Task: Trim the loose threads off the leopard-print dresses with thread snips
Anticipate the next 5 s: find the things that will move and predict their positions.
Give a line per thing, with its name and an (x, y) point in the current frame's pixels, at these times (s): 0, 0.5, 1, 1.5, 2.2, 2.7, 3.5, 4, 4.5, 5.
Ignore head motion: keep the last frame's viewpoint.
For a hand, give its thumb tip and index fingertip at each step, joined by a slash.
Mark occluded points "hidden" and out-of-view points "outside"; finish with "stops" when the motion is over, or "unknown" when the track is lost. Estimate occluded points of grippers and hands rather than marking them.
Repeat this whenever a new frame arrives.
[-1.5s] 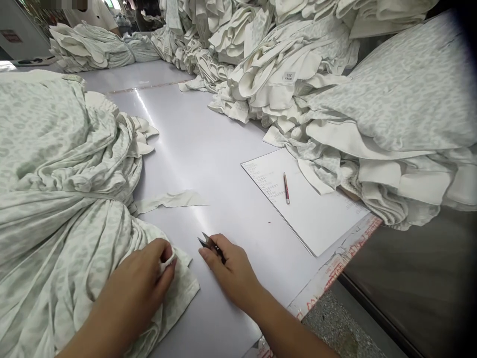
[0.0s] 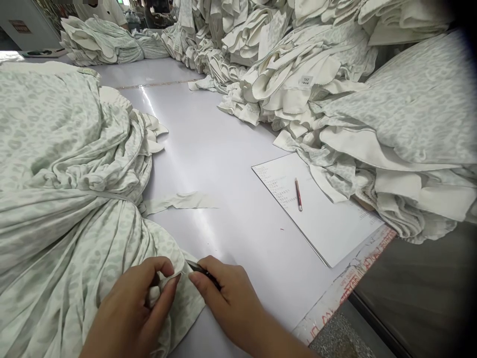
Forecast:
black thread snips: (203, 272) (182, 272) (225, 265) (224, 268) (214, 309) (216, 306) (208, 311) (211, 320) (209, 319) (209, 316)
tied bundle of leopard-print dresses: (89, 231) (82, 235) (85, 235) (82, 238) (90, 234) (93, 233) stops
left hand: (173, 276)/(169, 276) (171, 270)/(166, 270) (181, 286)/(175, 301) (172, 319)/(160, 281) (169, 300)/(180, 309) (164, 304)/(181, 308) (162, 306)/(178, 313) (163, 308)/(177, 311) (165, 308)/(177, 296) (166, 308)/(178, 293)
right hand: (191, 275)/(203, 292) (175, 281)/(184, 289) (214, 267)/(221, 283) (210, 276)/(219, 288) (202, 321)/(225, 333) (202, 317)/(224, 331) (193, 322)/(211, 334) (194, 335)/(216, 344) (198, 329)/(220, 342) (196, 321)/(213, 336)

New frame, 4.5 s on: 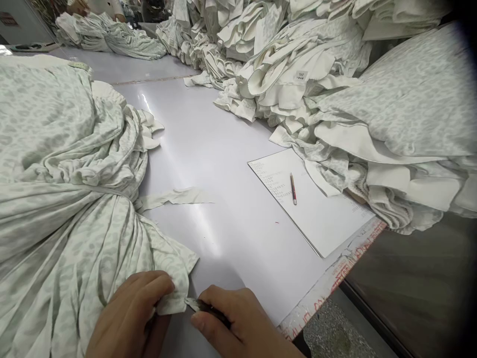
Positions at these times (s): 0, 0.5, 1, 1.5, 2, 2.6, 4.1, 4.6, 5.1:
black thread snips: (204, 307) (204, 304) (204, 292) (210, 286) (195, 283) (184, 306) (224, 254) (112, 279) (192, 224)
tied bundle of leopard-print dresses: (88, 229) (89, 227) (85, 230) (85, 229) (80, 231) (77, 233) hidden (27, 226) (33, 244)
left hand: (161, 297)/(172, 286) (162, 298)/(174, 284) (164, 298)/(174, 288) (175, 279)/(176, 273) (170, 273)/(177, 277) (170, 266)/(173, 275) unknown
right hand: (193, 316)/(215, 328) (191, 309)/(208, 323) (185, 298)/(196, 308) (195, 298)/(203, 303) (186, 292)/(190, 299) (172, 320)/(183, 312) (214, 256)/(215, 267) (92, 297)/(99, 304) (179, 240)/(181, 236)

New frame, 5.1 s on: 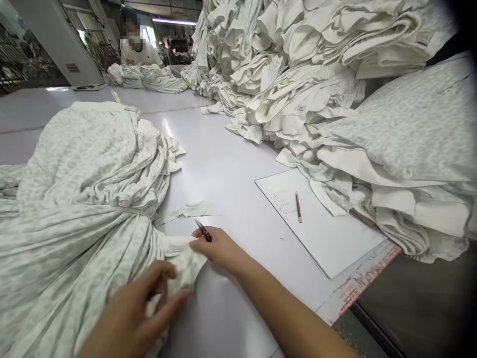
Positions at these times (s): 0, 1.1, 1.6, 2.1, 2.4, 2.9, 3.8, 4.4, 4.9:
black thread snips: (203, 232) (205, 292) (201, 291) (201, 285) (204, 266) (204, 274) (209, 250) (208, 268) (201, 277)
tied bundle of leopard-print dresses: (93, 234) (113, 231) (114, 230) (114, 231) stops
left hand: (191, 282)/(181, 268) (177, 278)/(172, 280) (171, 285)/(171, 283) unknown
right hand: (192, 245)/(194, 242) (190, 297)/(202, 307) (190, 294)/(197, 315) (188, 289)/(194, 304) (191, 271)/(197, 285) (193, 279)/(194, 285) (207, 254)/(215, 255) (197, 271)/(199, 284) (192, 278)/(203, 295)

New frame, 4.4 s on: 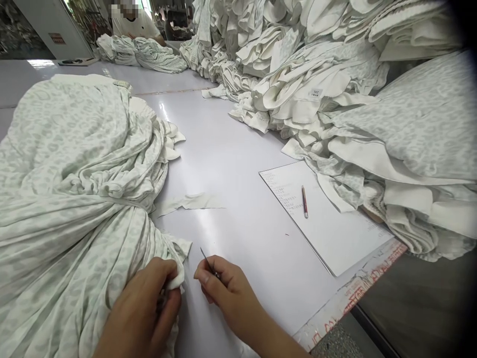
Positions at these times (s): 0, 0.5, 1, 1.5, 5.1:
black thread snips: (211, 267) (203, 277) (190, 272) (192, 270) (177, 279)
tied bundle of leopard-print dresses: (97, 229) (99, 227) (98, 227) (97, 228) (74, 239)
left hand: (175, 283)/(178, 283) (179, 282)/(178, 282) (178, 272)/(176, 266) (168, 269)/(173, 258) unknown
right hand: (199, 271)/(201, 285) (193, 278)/(206, 296) (180, 280)/(184, 289) (181, 275)/(188, 285) (160, 288)/(168, 298)

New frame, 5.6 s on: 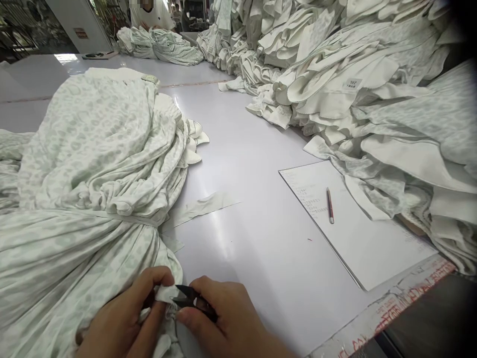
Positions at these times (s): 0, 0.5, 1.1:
right hand: (177, 314)/(192, 319) (180, 316)/(202, 325) (175, 308)/(187, 318)

